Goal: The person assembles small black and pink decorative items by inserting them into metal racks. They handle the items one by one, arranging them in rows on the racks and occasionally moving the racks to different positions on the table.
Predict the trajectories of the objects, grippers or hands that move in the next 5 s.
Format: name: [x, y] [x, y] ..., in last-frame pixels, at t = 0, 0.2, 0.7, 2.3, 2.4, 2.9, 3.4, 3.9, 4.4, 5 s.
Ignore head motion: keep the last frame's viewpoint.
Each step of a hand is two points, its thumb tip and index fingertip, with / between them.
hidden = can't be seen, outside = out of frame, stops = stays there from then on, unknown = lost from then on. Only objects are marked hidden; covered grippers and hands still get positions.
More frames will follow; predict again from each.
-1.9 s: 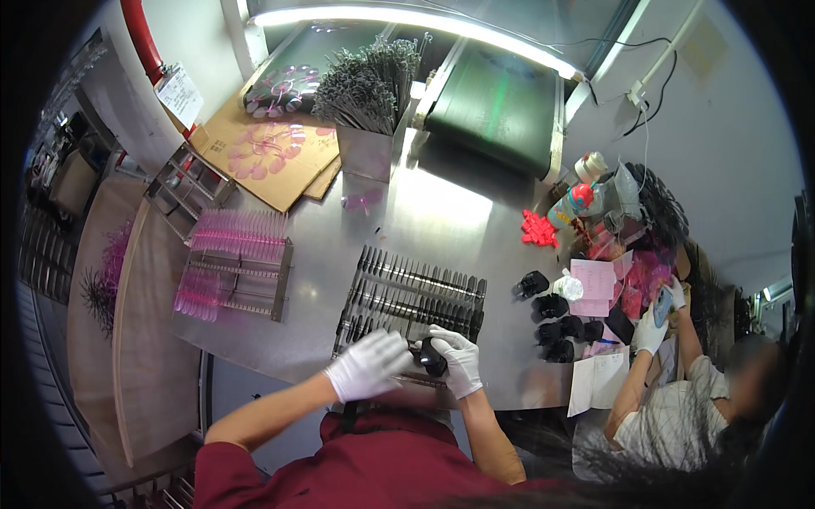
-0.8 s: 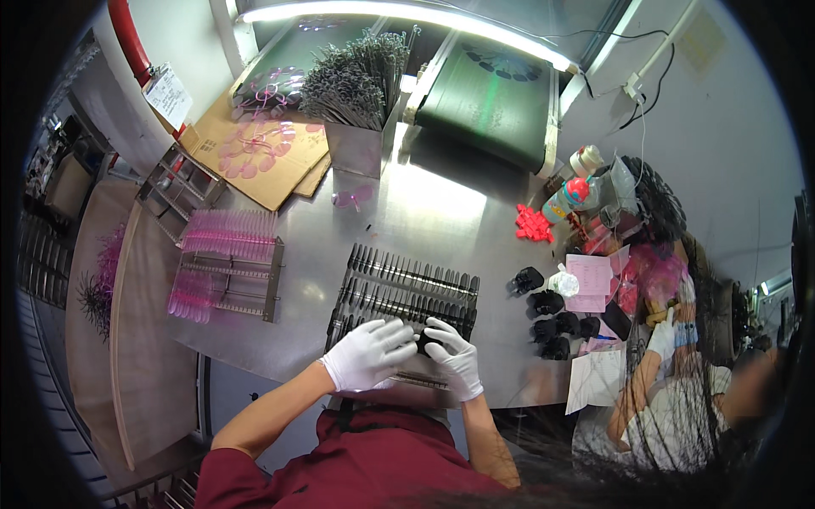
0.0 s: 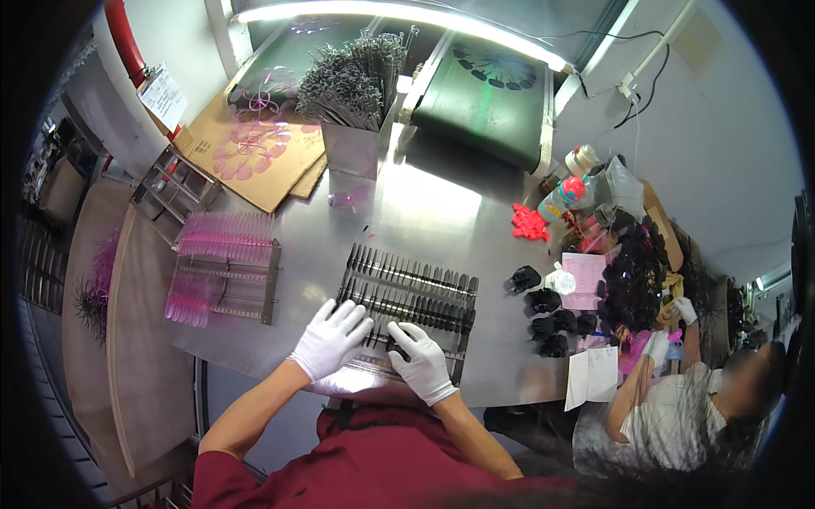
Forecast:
metal rack of black lenses: [407, 309] [407, 309] [405, 315] [404, 311] [404, 311] [406, 319] [426, 322] [444, 317] [439, 316] [417, 316]
stack of black lenses: [400, 346] [424, 351] hidden hidden hidden hidden hidden hidden hidden hidden
thin metal rod: hidden hidden hidden hidden hidden hidden [283, 307] [315, 347] [355, 357] [400, 342]
left hand: [362, 347]/[368, 321] [374, 362]/[391, 339] [412, 370]/[428, 343] [378, 366]/[383, 357] [372, 341]/[377, 330] [307, 111]/[308, 109] [211, 246]/[217, 248] [241, 320]/[243, 322] [298, 357]/[303, 363] [344, 346]/[346, 351]
right hand: [393, 352]/[393, 324] [419, 361]/[420, 332] [453, 366]/[460, 339] [382, 352]/[389, 316] [381, 352]/[387, 315] [394, 380]/[394, 366] [438, 384]/[441, 372] [468, 375]/[463, 360] [455, 376]/[462, 363] [425, 380]/[427, 368]

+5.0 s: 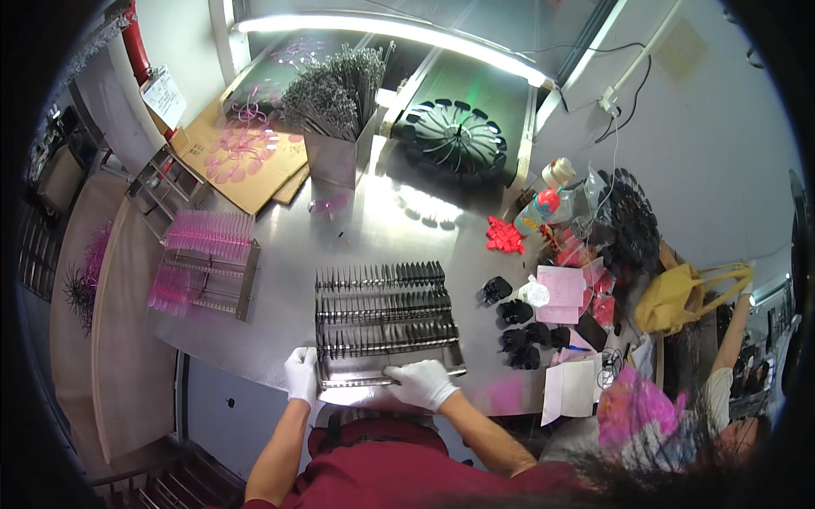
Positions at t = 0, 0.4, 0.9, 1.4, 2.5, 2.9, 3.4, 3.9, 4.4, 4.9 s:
metal rack of pink lenses: [206, 263] [206, 263] [206, 263] [226, 273] [209, 277] stops
pink plastic lens wheel: [252, 108] [252, 108] [252, 108] [252, 108] [244, 229] [185, 295] [238, 257] [238, 309] [174, 377] [161, 363]
pink plastic lens wheel: [238, 155] [238, 155] [238, 155] [238, 155] [238, 155] [264, 151] [150, 240] [172, 311] [133, 389] [117, 370]
stack of pink lenses: hidden hidden hidden hidden hidden hidden hidden hidden [214, 431] [195, 369]
left hand: [314, 348]/[317, 353] [314, 339]/[313, 330] [333, 355]/[329, 339] [281, 317]/[272, 322] [157, 221]/[163, 204] [111, 264]/[116, 235] [149, 261]/[163, 223] [172, 308]/[180, 270] [137, 396]/[100, 374] [110, 383]/[87, 350]
right hand: [390, 386]/[394, 374] [438, 368]/[436, 347] [413, 326]/[414, 320] [262, 196]/[264, 188] [222, 157]/[222, 161] [273, 159]/[280, 146] [187, 276]/[180, 252] [205, 342]/[186, 318] [202, 402]/[177, 398] [181, 339]/[170, 339]

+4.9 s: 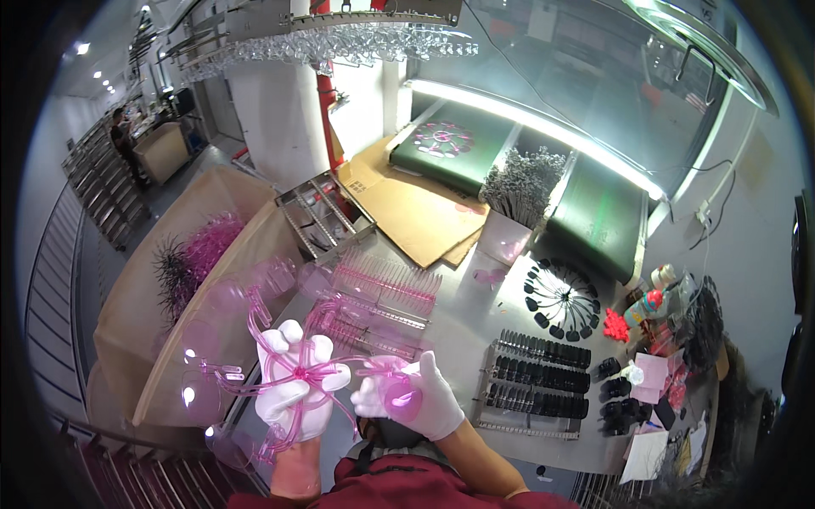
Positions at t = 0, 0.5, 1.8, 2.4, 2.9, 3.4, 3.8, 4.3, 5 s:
pink plastic lens wheel: [299, 373] [285, 365] [344, 391] [324, 401] [263, 302] [288, 337] hidden hidden hidden
pink plastic lens wheel: [304, 374] [282, 360] [338, 378] [322, 393] [259, 286] [288, 325] hidden hidden hidden
stack of pink lenses: [400, 392] [392, 340] [428, 368] [371, 413] [389, 363] [387, 354] [401, 366] [424, 366] [384, 350]
left hand: [308, 388]/[283, 344] [264, 352]/[270, 347] [357, 395]/[383, 372] [343, 397]/[376, 389] [286, 279]/[254, 287] [329, 337]/[281, 340] [241, 246]/[203, 204] [430, 385]/[420, 334] [399, 381]/[404, 350]
right hand: [400, 363]/[370, 358] [387, 336]/[377, 336] [421, 366]/[414, 349] [390, 393]/[378, 380] [395, 347]/[370, 356] [388, 346]/[353, 342] [389, 378]/[401, 349] [428, 377]/[427, 356] [386, 399]/[377, 357]

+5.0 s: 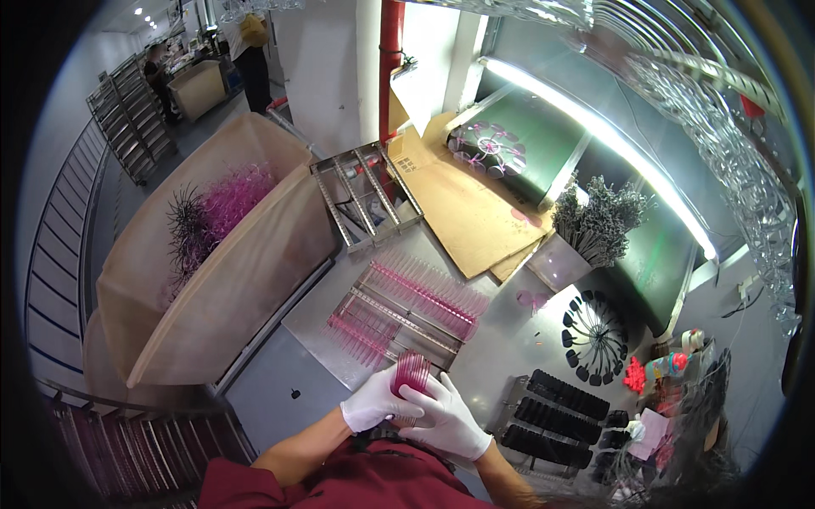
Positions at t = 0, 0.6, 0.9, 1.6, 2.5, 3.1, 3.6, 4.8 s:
stack of pink lenses: [410, 377] [327, 374] [309, 365] [317, 335] [314, 322] [408, 381] [453, 382] [453, 383]
left hand: [421, 414]/[431, 378] [337, 396]/[348, 377] [317, 357]/[322, 353] [323, 325]/[326, 323] [336, 344]/[327, 322] [407, 418]/[408, 349] [418, 400]/[437, 373] [421, 404]/[412, 392]
right hand: [403, 429]/[403, 388] [389, 367]/[398, 345] [381, 368]/[388, 347] [404, 393]/[420, 361] [404, 385]/[419, 363] [390, 425]/[406, 384] [434, 400]/[451, 373] [433, 399]/[448, 378]

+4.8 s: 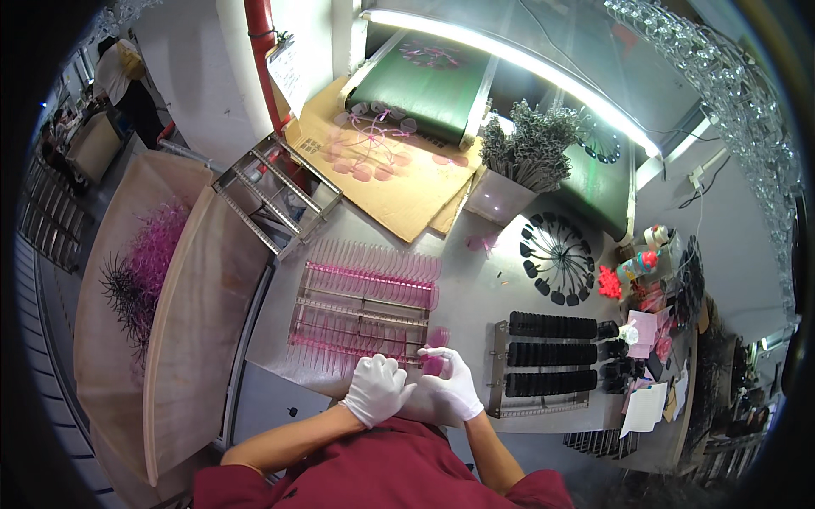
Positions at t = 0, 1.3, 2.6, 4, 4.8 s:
metal rack of pink lenses: [364, 309] [364, 309] [364, 309] [374, 321] [417, 298]
stack of pink lenses: [434, 356] [402, 370] [440, 364] hidden hidden
left hand: [412, 390]/[398, 381] [383, 379]/[377, 389] [425, 387]/[430, 372] [473, 145]/[472, 145] [204, 279]/[212, 281]
right hand: [422, 380]/[428, 353] [393, 388]/[395, 363] [439, 363]/[449, 359] [404, 367]/[428, 342] [487, 325]/[484, 330]

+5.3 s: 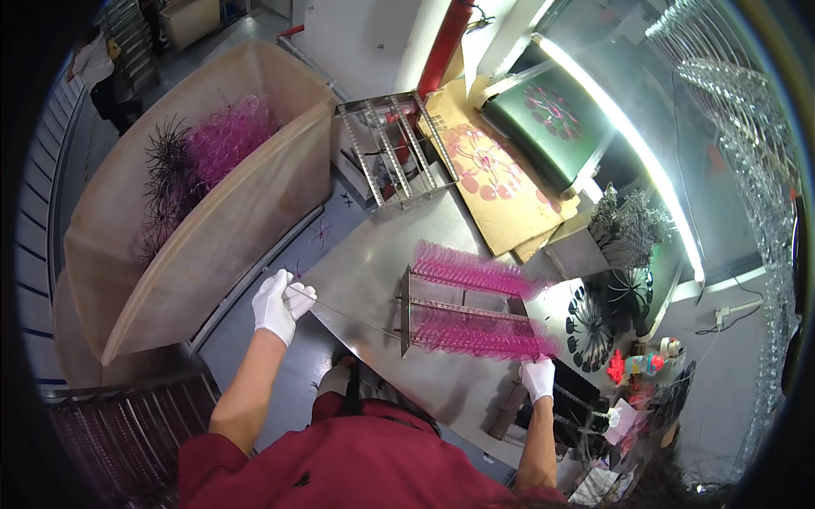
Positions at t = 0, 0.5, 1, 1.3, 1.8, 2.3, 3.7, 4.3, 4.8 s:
metal rack of pink lenses: [474, 305] [474, 304] [467, 305] [432, 335] [442, 342] [250, 456] hidden hidden hidden
thin metal rod: [350, 317] [398, 331] [438, 333] hidden hidden hidden hidden hidden hidden
left hand: [283, 270]/[286, 276] [338, 310]/[347, 308] [384, 319]/[381, 330] [345, 322]/[347, 319] [384, 379]/[368, 380] [266, 485]/[276, 477] [205, 396]/[206, 390] [376, 347]/[374, 325] [363, 349]/[375, 321]
right hand: [523, 358]/[520, 358] [528, 353]/[530, 358] [512, 356]/[515, 359] [456, 393]/[459, 388] [462, 383]/[447, 375] [239, 461]/[196, 438] outside outside outside

